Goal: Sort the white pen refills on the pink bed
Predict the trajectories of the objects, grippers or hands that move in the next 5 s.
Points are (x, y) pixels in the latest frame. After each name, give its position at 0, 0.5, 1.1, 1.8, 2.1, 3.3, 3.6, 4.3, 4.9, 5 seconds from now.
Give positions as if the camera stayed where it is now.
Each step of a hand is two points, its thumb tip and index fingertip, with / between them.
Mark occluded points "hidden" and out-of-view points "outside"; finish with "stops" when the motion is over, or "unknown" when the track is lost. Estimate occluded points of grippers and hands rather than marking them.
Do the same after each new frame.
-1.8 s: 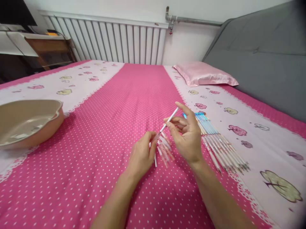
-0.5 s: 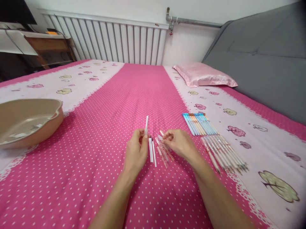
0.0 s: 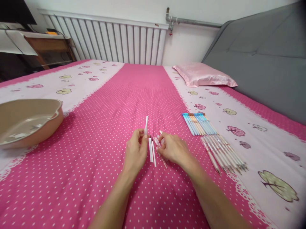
white pen refill: (147, 125) (147, 125) (160, 131) (162, 130) (161, 130) hidden hidden hidden hidden hidden
pink patterned pen barrel: (158, 142) (162, 128) (179, 115) (174, 116) (171, 117) (167, 118) (168, 118) (169, 119) (166, 117) (166, 118)
translucent pink pen grip: (146, 132) (146, 132) (155, 138) (156, 137) stops
left hand: (148, 135)/(148, 133) (148, 135)/(149, 134) (157, 139)/(158, 138) (156, 140)/(159, 138) (157, 140)/(159, 137) (158, 139)/(160, 136) stops
right hand: (161, 148)/(159, 142) (161, 133)/(161, 130) (175, 117)/(177, 116) (170, 120)/(172, 118) (167, 122)/(169, 120) (161, 127)/(162, 121) (161, 128)/(163, 122) (160, 129)/(161, 117) stops

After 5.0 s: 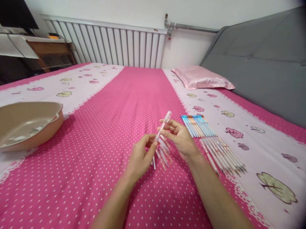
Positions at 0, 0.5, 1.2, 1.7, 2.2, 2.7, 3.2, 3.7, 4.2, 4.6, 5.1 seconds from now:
left hand: (158, 142)/(161, 138) (158, 142)/(161, 138) (158, 142)/(160, 138) (156, 141)/(160, 136) (157, 141)/(161, 137) (156, 141)/(161, 136) (156, 141)/(160, 136) (159, 142)/(160, 137) (159, 142)/(163, 139) (160, 142)/(162, 141) (160, 145)/(158, 145)
right hand: (160, 131)/(161, 121) (161, 130)/(161, 120) (160, 131)/(161, 120) (162, 131)/(160, 117) (159, 132)/(160, 120) (161, 132)/(159, 118) (161, 131)/(159, 118) (159, 133)/(158, 120) (160, 131)/(157, 119) (158, 133)/(156, 123) (157, 135)/(154, 126)

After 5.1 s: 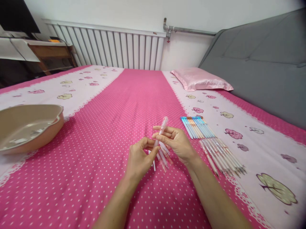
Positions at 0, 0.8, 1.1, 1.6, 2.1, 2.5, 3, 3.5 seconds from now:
pink patterned pen barrel: (163, 127) (158, 119) (165, 114) (205, 144) (204, 149) (210, 158) (213, 161) (212, 160)
translucent pink pen grip: (156, 143) (155, 140) (164, 133) hidden hidden hidden hidden hidden
left hand: (159, 147)/(158, 146) (160, 144)/(154, 135) (144, 135)/(138, 132) (137, 148)/(129, 140) (132, 172)/(126, 160) (129, 189)/(124, 171) outside/(108, 206) outside/(108, 207)
right hand: (156, 136)/(153, 128) (154, 137)/(156, 134) (162, 130)/(164, 128) (210, 158)/(207, 153) (207, 159)/(209, 154) (216, 172)/(218, 170) (222, 178)/(219, 179) (222, 177)/(218, 176)

